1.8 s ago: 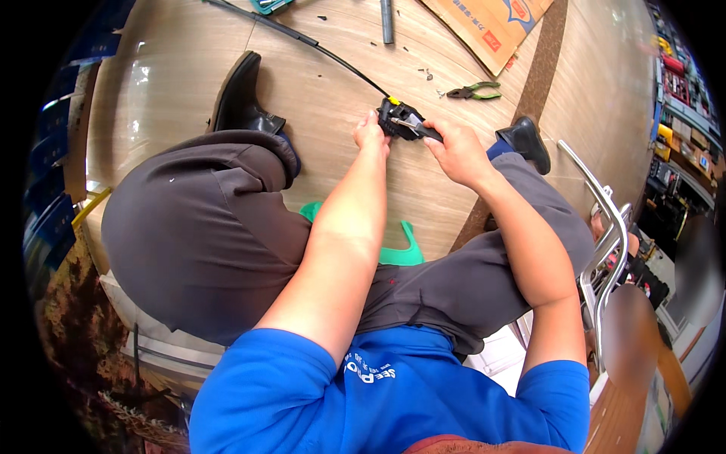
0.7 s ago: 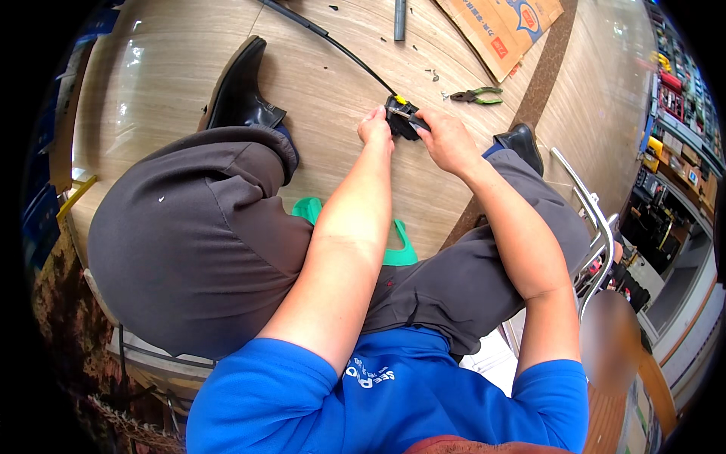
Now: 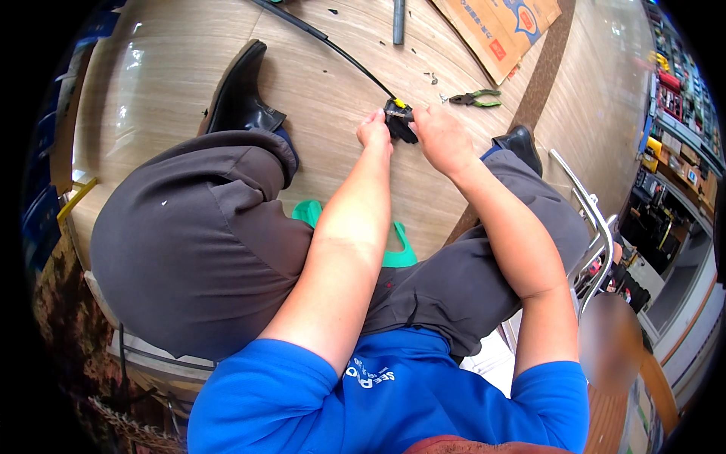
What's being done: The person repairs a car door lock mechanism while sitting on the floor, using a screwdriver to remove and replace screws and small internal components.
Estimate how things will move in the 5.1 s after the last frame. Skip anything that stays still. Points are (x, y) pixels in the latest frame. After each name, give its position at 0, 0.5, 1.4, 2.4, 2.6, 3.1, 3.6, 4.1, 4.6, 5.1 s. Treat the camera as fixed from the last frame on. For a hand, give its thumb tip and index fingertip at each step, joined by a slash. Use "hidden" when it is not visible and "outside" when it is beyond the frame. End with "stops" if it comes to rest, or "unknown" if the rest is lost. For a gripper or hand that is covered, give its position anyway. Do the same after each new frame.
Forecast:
black door lock mechanism with cable: (400, 120) (399, 121) (399, 127) (398, 131) (397, 128) (395, 125) (395, 130) (436, 131) (417, 129) (398, 127)
left hand: (381, 110)/(381, 110) (382, 113)/(381, 110) (350, 91)/(337, 87) (554, 20)/outside (555, 15)/outside (563, 11)/outside (578, 59)/(585, 21) (527, 451)/(573, 438) (525, 429)/(582, 408) (562, 106)/(580, 51)
right hand: (419, 129)/(418, 119) (414, 126)/(419, 120) (408, 115)/(403, 106) (402, 112)/(401, 105) (402, 112)/(401, 105) (405, 112)/(402, 108) (400, 116)/(401, 112) (398, 117)/(392, 112) (404, 116)/(399, 113) (406, 118)/(402, 110)

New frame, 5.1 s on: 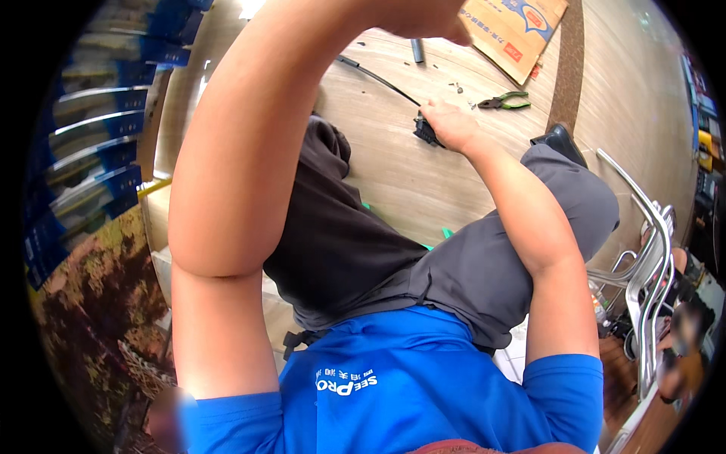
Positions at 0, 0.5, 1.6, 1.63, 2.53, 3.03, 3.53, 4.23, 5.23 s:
black door lock mechanism with cable: (427, 129) (428, 131) (427, 130) (426, 129) (426, 131) (427, 130) (424, 129) (424, 131) (446, 132)
left hand: (463, 34)/outside (475, 30)/(455, 7) (465, 27)/outside (463, 27)/outside outside outside outside outside (436, 7)/outside

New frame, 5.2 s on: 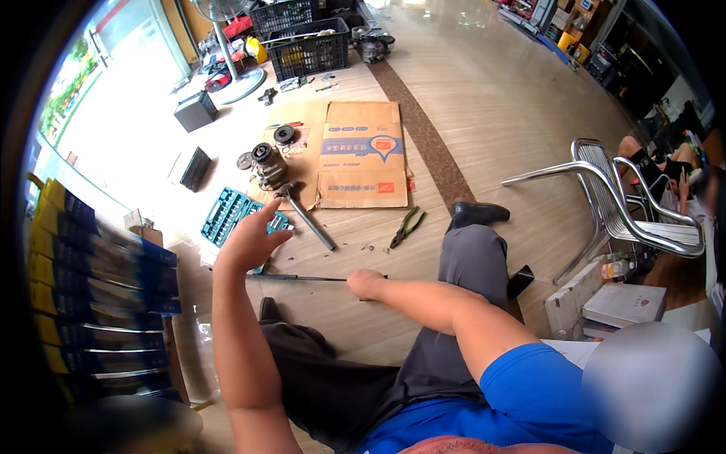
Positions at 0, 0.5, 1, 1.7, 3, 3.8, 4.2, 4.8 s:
black-handled screwdriver: hidden hidden hidden hidden hidden hidden (355, 275) (415, 191)
left hand: (290, 234)/(279, 198) (296, 233)/(285, 198) (294, 234)/(281, 198) (291, 237)/(278, 203) (302, 209)/(284, 201) (297, 219)/(277, 209) (288, 236)/(279, 218) (314, 287)/(304, 280)
right hand: (360, 287)/(360, 289) (360, 292)/(360, 292) (359, 290)/(359, 290) (358, 293)/(357, 292) (366, 292)/(367, 285) (361, 288)/(367, 278) (359, 278)/(363, 271) (398, 198)/(393, 188)

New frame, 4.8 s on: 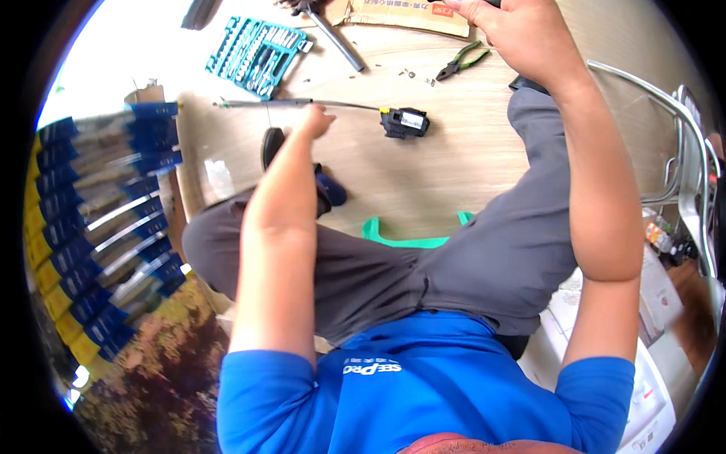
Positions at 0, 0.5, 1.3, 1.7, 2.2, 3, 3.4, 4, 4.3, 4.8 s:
black-handled screwdriver: (490, 2) outside hidden hidden hidden hidden hidden (457, 60) (434, 145) (432, 136)
small dark lock component: (351, 77) (347, 81) (382, 121) (400, 145) (398, 145) hidden hidden (405, 149) (422, 144) (421, 140)
left hand: (333, 117)/(323, 109) (346, 85)/(342, 82) (385, 132)/(386, 135) (394, 143)/(395, 144) (393, 143)/(395, 146) (398, 141)/(397, 145) (398, 139)/(397, 143) (407, 147)/(413, 147) (420, 143)/(426, 141) (424, 139)/(427, 135)
right hand: (460, 4)/outside (528, 13)/(520, 4) outside outside outside outside outside (464, 72)/(461, 57) (441, 152)/(438, 138) (438, 143)/(433, 133)

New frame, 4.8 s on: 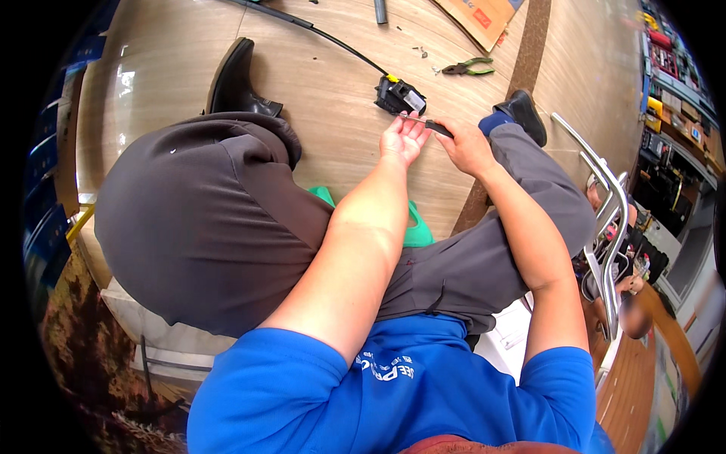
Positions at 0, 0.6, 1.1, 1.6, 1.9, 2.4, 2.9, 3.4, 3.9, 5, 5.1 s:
black-handled screwdriver: (436, 126) (434, 126) (429, 129) (427, 123) (420, 121) (419, 123) (423, 122) (428, 122) (430, 123) (419, 126) (424, 126)
left hand: (398, 116)/(405, 113) (396, 115)/(401, 112) (397, 113)/(404, 110) (396, 111)/(402, 111) (394, 110)/(398, 108) (398, 111)/(405, 110) (402, 113)/(411, 112) stops
right hand: (440, 135)/(438, 123) (437, 134)/(435, 122) (430, 137)/(429, 125) (434, 138)/(437, 124) (423, 133)/(425, 120) (422, 132)/(428, 121) (429, 134)/(433, 122) stops

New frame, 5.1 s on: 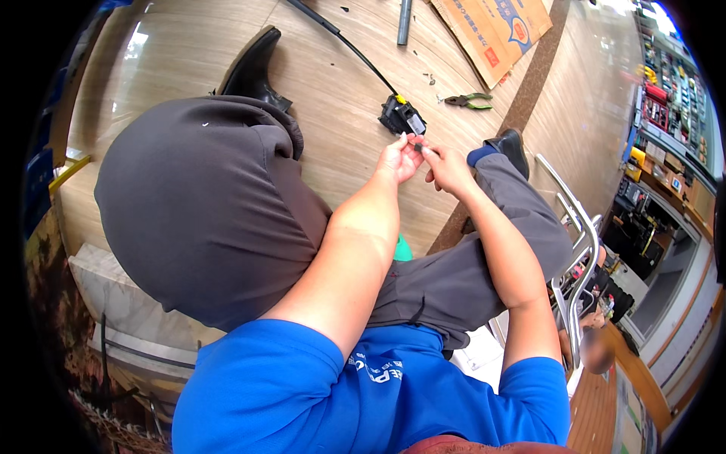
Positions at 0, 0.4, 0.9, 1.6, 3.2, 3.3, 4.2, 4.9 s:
right hand: (424, 152)/(426, 153) (424, 156)/(421, 152) (422, 155)/(418, 152) (417, 159)/(419, 146) (422, 151)/(419, 143) (420, 151)/(420, 136) (422, 149)/(414, 144) (422, 151)/(419, 154)

